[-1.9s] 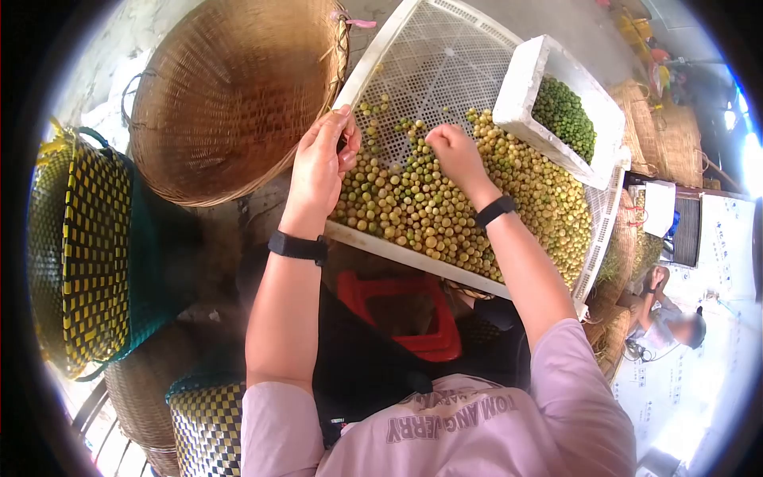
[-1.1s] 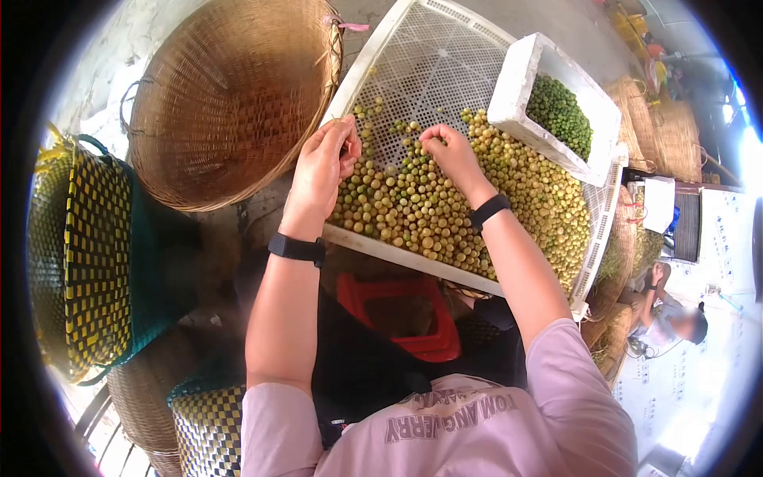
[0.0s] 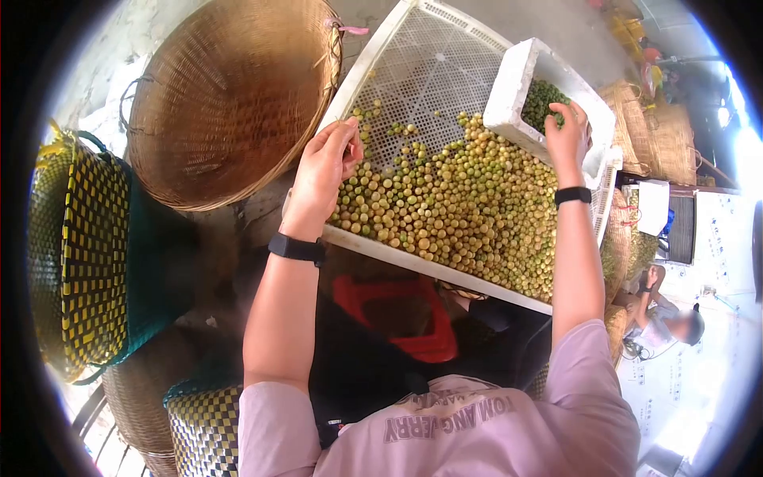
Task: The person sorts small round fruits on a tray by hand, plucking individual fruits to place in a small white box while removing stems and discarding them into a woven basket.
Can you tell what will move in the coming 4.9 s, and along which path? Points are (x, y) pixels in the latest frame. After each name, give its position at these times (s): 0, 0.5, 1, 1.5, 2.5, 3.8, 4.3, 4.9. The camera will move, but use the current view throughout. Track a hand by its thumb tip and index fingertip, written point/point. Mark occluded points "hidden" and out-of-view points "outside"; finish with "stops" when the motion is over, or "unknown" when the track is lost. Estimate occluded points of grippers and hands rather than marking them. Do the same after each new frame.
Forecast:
bunch of thin fruit stems: (346, 149) (345, 149) hidden hidden hidden (367, 159) (382, 153) (357, 156)
left hand: (351, 121)/(352, 142) (348, 120)/(349, 141) (382, 143)/(390, 159) (365, 133)/(370, 148) (398, 143)/(408, 164) (371, 136)/(382, 157) (383, 131)/(391, 157) (359, 128)/(373, 149)
right hand: (551, 111)/(556, 109) (417, 143)/(419, 142) (415, 143)/(417, 148) (413, 152)/(418, 153) (402, 154)/(406, 153) (412, 164)/(415, 161) (435, 140)/(436, 142) (443, 151)/(445, 152)

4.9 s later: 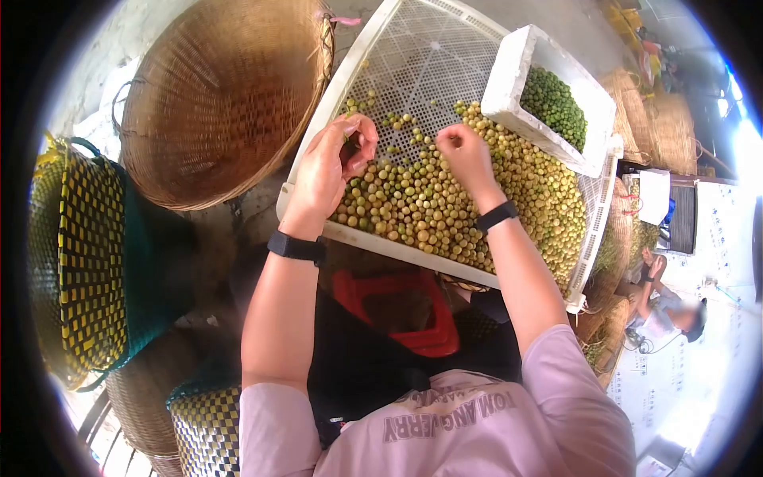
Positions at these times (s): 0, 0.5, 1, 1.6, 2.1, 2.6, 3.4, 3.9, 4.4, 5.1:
bunch of thin fruit stems: (349, 147) (348, 142) (357, 136) (367, 130) (357, 148) (380, 149) (363, 148) (351, 147) (344, 145) (334, 142)
left hand: (351, 118)/(367, 139) (346, 111)/(365, 138) (403, 140)/(414, 156) (370, 134)/(389, 135) (363, 123)/(366, 140) (386, 134)/(392, 150) (407, 148)/(415, 153) (354, 123)/(360, 140) (395, 130)/(401, 147) (334, 120)/(348, 131)
right hand: (440, 140)/(442, 142) (427, 148)/(431, 147) (429, 140)/(418, 139) (565, 96)/(565, 89) (445, 154)/(445, 154) (440, 138)/(440, 140) (510, 119)/(508, 126) (416, 122)/(416, 115) (402, 145)/(414, 135) (407, 123)/(407, 123)

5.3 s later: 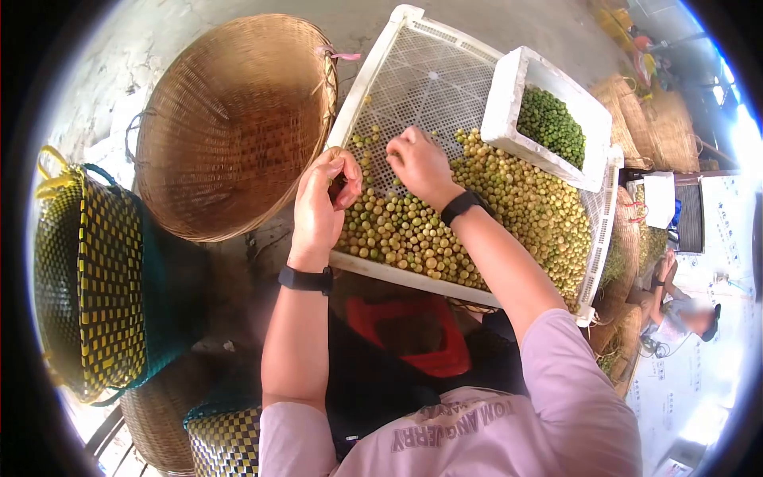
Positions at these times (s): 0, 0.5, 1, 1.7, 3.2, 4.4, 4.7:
bunch of thin fruit stems: (337, 184) (324, 181) hidden hidden hidden (302, 172) (295, 173)
left hand: (337, 162)/(349, 176) (321, 157)/(330, 169) (401, 174)/(413, 185) (356, 174)/(366, 175) (346, 156)/(359, 171) (294, 145)/(311, 162) (286, 147)/(301, 162)
right hand: (393, 155)/(395, 151) (401, 144)/(403, 142) (436, 160)/(423, 167) (524, 116)/(523, 110) (365, 164)/(369, 153) (372, 179)/(378, 176) (366, 182)/(367, 179)

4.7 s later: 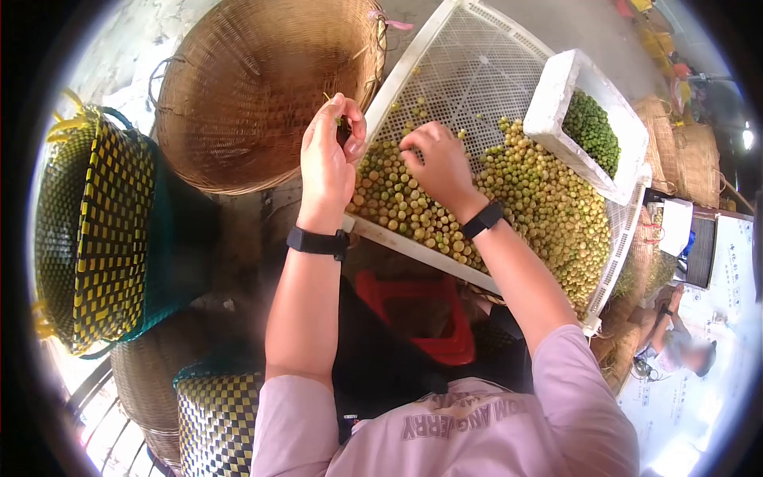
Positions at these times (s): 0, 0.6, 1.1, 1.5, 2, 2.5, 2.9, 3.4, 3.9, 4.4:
bunch of thin fruit stems: (342, 128) (337, 129) (334, 129) (335, 127) (335, 128) (333, 126) (347, 129) (392, 150) (436, 173) (442, 175)
left hand: (337, 99)/(351, 117) (332, 100)/(345, 115) (328, 99)/(341, 114) (330, 100)/(341, 114) (330, 100)/(341, 114) (329, 99)/(340, 112) (344, 100)/(353, 116) (464, 154)/(466, 174) (435, 136)/(457, 169) (435, 133)/(468, 181)
right hand: (408, 152)/(410, 149) (389, 155)/(393, 147) (384, 146)/(385, 142) (373, 155)/(377, 153) (430, 128)/(421, 136) (475, 101)/(474, 110) (611, 118)/(607, 117) (494, 165)/(495, 160) (472, 184)/(475, 177) (454, 194)/(460, 188)

